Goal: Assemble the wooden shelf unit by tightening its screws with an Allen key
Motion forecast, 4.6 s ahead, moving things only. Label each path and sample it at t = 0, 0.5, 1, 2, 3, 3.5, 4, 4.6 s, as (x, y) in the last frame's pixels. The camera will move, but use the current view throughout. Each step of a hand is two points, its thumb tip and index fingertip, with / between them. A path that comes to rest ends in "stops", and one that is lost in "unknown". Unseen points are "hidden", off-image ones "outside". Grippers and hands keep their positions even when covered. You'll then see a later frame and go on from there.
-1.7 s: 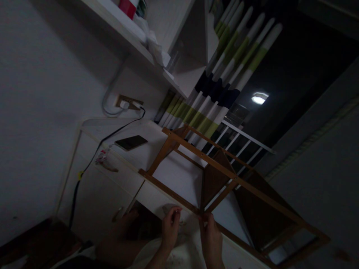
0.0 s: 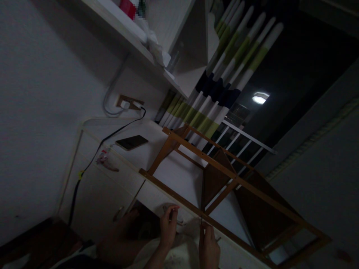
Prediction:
wooden three-tier shelf unit: (228, 191) (228, 191) (228, 191) (228, 191) (228, 191) (228, 191) (228, 191) (225, 182)
small metal Allen key: (201, 221) (200, 219) (198, 212) hidden (203, 215) (204, 215) hidden hidden
left hand: (176, 209)/(178, 209) (176, 209)/(178, 209) (179, 212)/(181, 211) (202, 213)/(204, 211) (202, 213)/(203, 209) (200, 212)/(202, 209) (202, 212)/(202, 208) (206, 211)/(206, 199)
right hand: (203, 230)/(201, 227) (200, 228)/(196, 221) (201, 215)/(196, 216) unknown

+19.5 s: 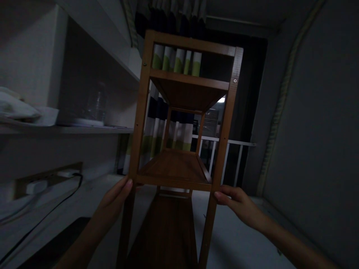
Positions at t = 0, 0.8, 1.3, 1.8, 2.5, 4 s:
left hand: (133, 181)/(138, 177) (130, 185)/(136, 175) (131, 184)/(136, 176) (133, 184)/(132, 175) (133, 184)/(127, 172) (142, 186)/(130, 179)
right hand: (215, 193)/(213, 201) (213, 195)/(207, 197) (212, 195)/(207, 196) (213, 195)/(207, 194) (218, 202)/(212, 201) (208, 219)/(203, 217)

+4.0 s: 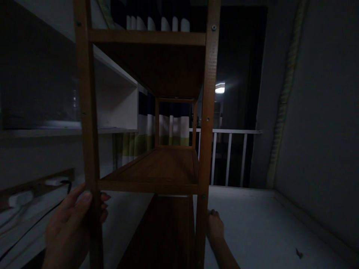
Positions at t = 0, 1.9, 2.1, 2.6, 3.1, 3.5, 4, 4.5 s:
wooden three-tier shelf unit: (161, 166) hidden (150, 179) stops
right hand: (211, 220)/(206, 217) outside outside outside outside outside outside outside

